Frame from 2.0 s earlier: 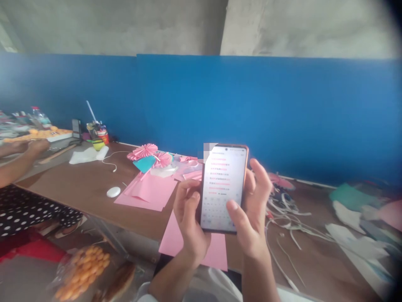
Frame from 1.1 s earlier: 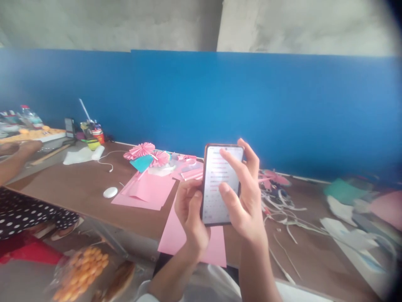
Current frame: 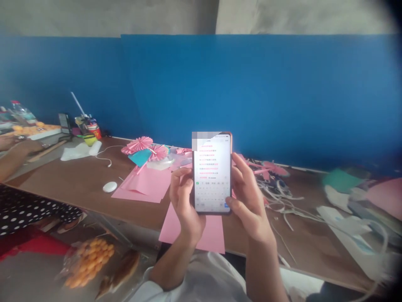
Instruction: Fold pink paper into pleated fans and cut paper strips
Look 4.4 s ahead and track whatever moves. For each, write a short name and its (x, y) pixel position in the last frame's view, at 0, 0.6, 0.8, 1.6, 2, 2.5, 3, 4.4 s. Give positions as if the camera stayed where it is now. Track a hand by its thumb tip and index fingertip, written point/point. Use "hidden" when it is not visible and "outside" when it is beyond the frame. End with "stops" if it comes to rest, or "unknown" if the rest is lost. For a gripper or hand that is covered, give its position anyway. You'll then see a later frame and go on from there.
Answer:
smartphone in reddish case: (213, 173) (219, 175) (227, 173) (226, 171) (222, 172) (220, 173) (220, 174) (218, 172)
left hand: (189, 180)/(191, 176) (197, 180)/(198, 171) (204, 181)/(206, 165) (212, 182)/(214, 162) (206, 183)/(207, 164) (205, 183)/(207, 166) (206, 183)/(206, 165) (202, 183)/(204, 164)
right hand: (227, 196)/(234, 155) (229, 191)/(241, 157) (235, 188)/(249, 157) (239, 197)/(247, 156) (235, 194)/(245, 157) (233, 187)/(244, 158) (234, 181)/(236, 155) (222, 188)/(239, 155)

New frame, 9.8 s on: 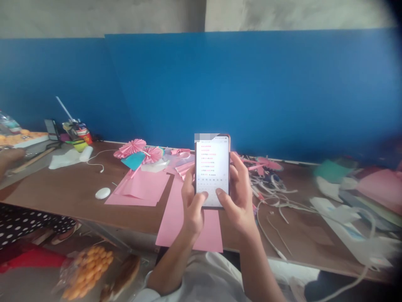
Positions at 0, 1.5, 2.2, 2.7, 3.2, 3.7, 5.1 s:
left hand: (206, 193)/(201, 164) (199, 186)/(198, 165) (201, 186)/(200, 165) (201, 185)/(199, 165) (200, 184)/(199, 166) (203, 184)/(199, 166) (205, 184)/(203, 167)

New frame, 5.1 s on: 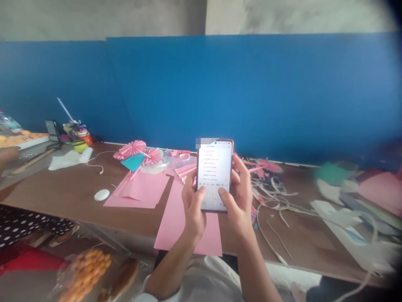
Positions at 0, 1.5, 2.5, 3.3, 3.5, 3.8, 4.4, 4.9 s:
left hand: (204, 186)/(202, 170) (200, 186)/(200, 169) (197, 182)/(197, 171) (194, 179)/(197, 167) stops
right hand: (221, 188)/(235, 157) (226, 197)/(231, 158) (216, 196)/(225, 160) (213, 188)/(235, 156) (215, 189)/(231, 156) (219, 191)/(226, 161) (219, 192)/(208, 179) (226, 188)/(218, 171)

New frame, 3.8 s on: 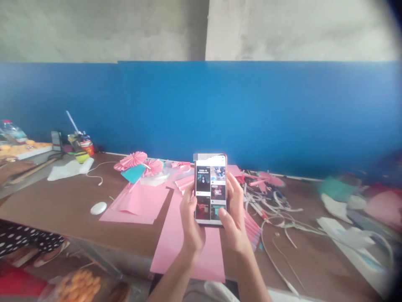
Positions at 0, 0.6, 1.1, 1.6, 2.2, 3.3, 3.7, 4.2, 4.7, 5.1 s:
right hand: (221, 207)/(228, 175) (221, 208)/(210, 194) (228, 205)/(220, 186) (225, 205)/(223, 180) (219, 208)/(215, 185) (222, 208)/(226, 181) (219, 210)/(226, 182) (217, 213)/(224, 181) (222, 208)/(230, 177) (220, 211)/(231, 175)

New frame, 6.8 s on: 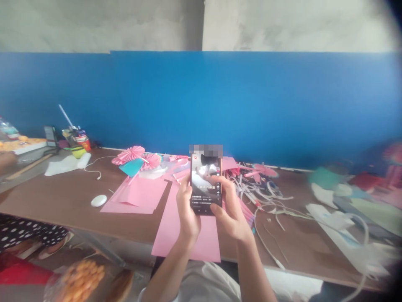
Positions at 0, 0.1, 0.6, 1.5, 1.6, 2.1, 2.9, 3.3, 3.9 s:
right hand: (212, 204)/(213, 179) (213, 203)/(213, 179) (215, 198)/(214, 176) (210, 202)/(210, 184) (210, 202)/(208, 187) (212, 199)/(225, 167) (209, 202)/(207, 187) (211, 198)/(224, 166) (211, 205)/(216, 172)

